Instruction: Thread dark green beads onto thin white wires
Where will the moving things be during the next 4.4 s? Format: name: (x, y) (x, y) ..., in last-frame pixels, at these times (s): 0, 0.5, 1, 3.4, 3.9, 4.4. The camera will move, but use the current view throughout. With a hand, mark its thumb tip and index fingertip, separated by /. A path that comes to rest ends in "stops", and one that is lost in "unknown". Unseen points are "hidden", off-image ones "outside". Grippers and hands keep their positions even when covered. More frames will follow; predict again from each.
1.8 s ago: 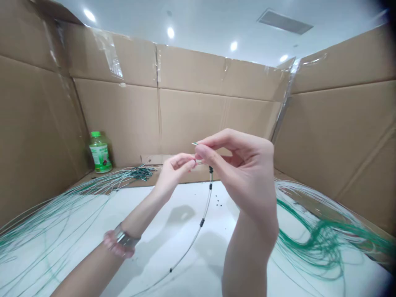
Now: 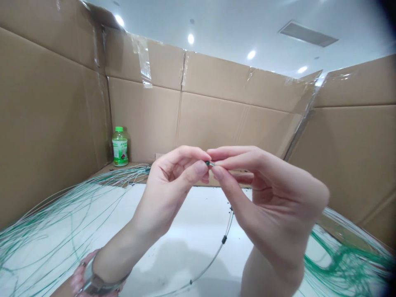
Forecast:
green and white wire pair with beads: (224, 240) (224, 240) (224, 241) (328, 237) (268, 239) (234, 252)
dark green bead: hidden hidden hidden hidden (223, 174) (201, 164)
right hand: (218, 175)/(213, 175) (217, 177)/(213, 175) (220, 178)/(212, 182) (331, 142)/(312, 165) (246, 159)/(252, 167) (215, 175)/(216, 175)

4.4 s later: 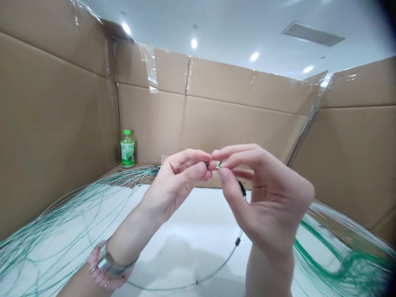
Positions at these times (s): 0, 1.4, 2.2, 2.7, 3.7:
green and white wire pair with beads: (238, 242) (222, 229) (215, 225) (223, 241) (221, 230)
left hand: (211, 164)/(211, 160) (204, 167)/(206, 164) (207, 165)/(208, 165) (207, 169)/(209, 168) (195, 169)/(202, 166)
right hand: (220, 176)/(221, 175) (212, 173)/(210, 175) (217, 170)/(207, 168) (221, 169)/(211, 177) (212, 167)/(205, 168)

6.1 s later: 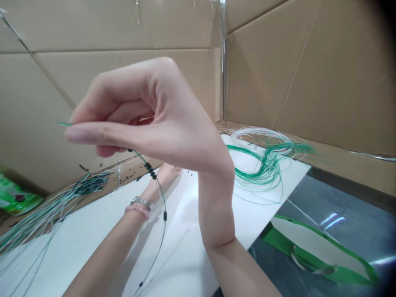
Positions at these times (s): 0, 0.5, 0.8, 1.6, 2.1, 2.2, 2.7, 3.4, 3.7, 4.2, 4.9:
green and white wire pair with beads: (165, 216) (168, 217) (154, 216) hidden hidden hidden outside (156, 284) stops
dark green bead: hidden hidden hidden hidden hidden outside (138, 244) (139, 250) stops

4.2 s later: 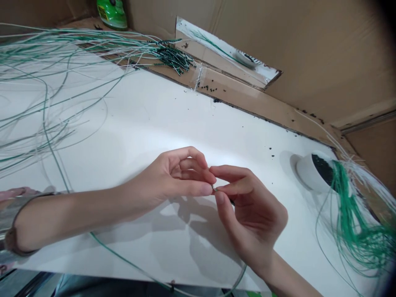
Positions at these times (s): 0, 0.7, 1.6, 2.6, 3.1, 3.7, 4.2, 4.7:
green and white wire pair with beads: (244, 269) (245, 269) (245, 270) (244, 261) stops
dark green bead: (213, 190) (214, 189) (213, 189) (209, 187) (210, 185) (207, 184) stops
left hand: (216, 189)/(206, 173) (214, 191)/(207, 173) (216, 192)/(208, 174) (213, 185)/(195, 163) (213, 185)/(198, 162) (206, 184)/(197, 163) (205, 184)/(196, 165) (202, 184)/(198, 172)
right hand: (214, 194)/(215, 199) (215, 200)/(217, 203) (216, 198)/(216, 201) (214, 192)/(211, 196) (213, 191)/(214, 194) (219, 189)/(213, 190) (218, 190)/(213, 192) (217, 188)/(211, 193)

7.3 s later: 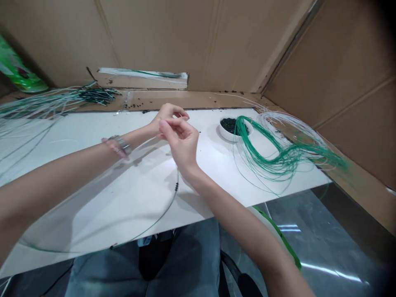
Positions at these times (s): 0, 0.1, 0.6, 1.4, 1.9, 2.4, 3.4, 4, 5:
green and white wire pair with beads: (176, 187) (175, 187) (160, 205) (157, 207) (155, 204) (156, 202) (160, 205) (161, 207) (169, 203)
dark green bead: hidden (170, 115) (133, 146) (135, 150) (135, 149) (133, 148) (137, 150) (138, 151) hidden
right hand: (160, 120)/(160, 124) (155, 124)/(157, 127) (138, 150)/(139, 150) (138, 155)/(136, 156) (135, 152)/(135, 155) (135, 152)/(132, 154) (145, 149)/(143, 157) (145, 150)/(144, 158) (145, 155)/(145, 156)

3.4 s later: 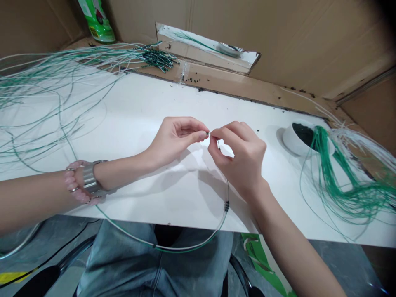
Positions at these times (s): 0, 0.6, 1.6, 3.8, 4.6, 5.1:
green and white wire pair with beads: (226, 206) (226, 207) (226, 203) (237, 191) (227, 206) (226, 206)
left hand: (209, 136)/(210, 135) (208, 136)/(210, 135) (206, 130)/(204, 135) (238, 123)/(232, 123) (207, 135)/(200, 134) (208, 136)/(200, 134)
right hand: (219, 136)/(212, 144) (217, 136)/(211, 145) (209, 141)/(209, 142) (244, 116)/(237, 121) (211, 143)/(210, 143) (209, 142)/(208, 143)

